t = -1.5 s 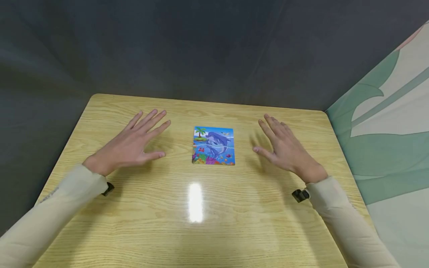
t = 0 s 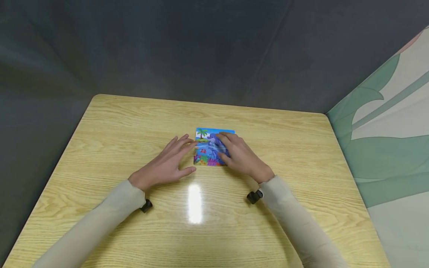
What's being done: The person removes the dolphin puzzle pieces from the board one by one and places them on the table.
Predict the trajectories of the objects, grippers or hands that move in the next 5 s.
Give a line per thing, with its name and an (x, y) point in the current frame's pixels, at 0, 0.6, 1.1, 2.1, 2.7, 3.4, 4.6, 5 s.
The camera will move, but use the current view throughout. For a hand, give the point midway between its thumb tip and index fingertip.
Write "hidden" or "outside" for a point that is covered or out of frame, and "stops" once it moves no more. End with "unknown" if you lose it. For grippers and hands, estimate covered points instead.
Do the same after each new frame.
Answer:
palm tree puzzle piece: (203, 136) (203, 136) (202, 135) (201, 134) (204, 134) (211, 131) (243, 126) (244, 126)
right hand: (222, 144) (210, 139) (208, 139) (208, 138) (208, 137) (216, 128) (249, 124) (248, 123)

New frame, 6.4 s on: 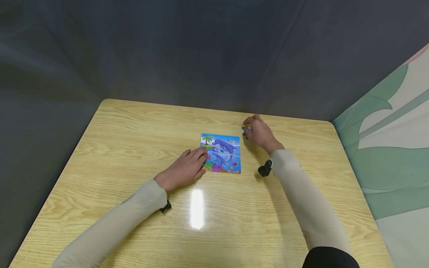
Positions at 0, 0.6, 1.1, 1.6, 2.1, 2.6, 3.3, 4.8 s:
dolphin head puzzle piece: (221, 142) (221, 142) (221, 142) (221, 142) (220, 142) (220, 142) (221, 140) (235, 138)
right hand: (248, 127) (236, 137) (228, 144) (228, 144) (228, 143) (228, 143) (227, 142) (244, 136)

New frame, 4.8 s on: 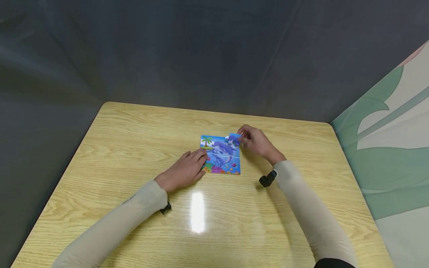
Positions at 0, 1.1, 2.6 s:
dolphin head puzzle piece: (234, 139) (263, 136) (262, 133)
right hand: (243, 137) (271, 133) (269, 132)

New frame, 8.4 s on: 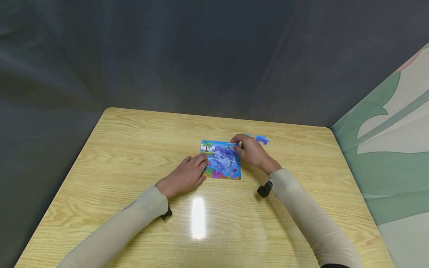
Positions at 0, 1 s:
blue sky corner puzzle piece: (232, 147) (245, 143)
right hand: (237, 146) (251, 141)

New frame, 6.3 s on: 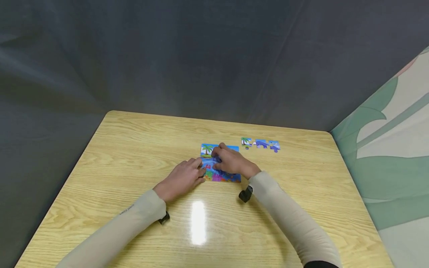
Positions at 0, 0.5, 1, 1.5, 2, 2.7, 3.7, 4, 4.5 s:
blue water puzzle piece: (208, 162) (209, 163) (209, 162) (210, 160) (210, 160) (213, 156) (239, 154) (246, 156) (251, 160)
right hand: (217, 162) (216, 161) (216, 162) (217, 161) (217, 158) (223, 154) (250, 150) (257, 153) (262, 157)

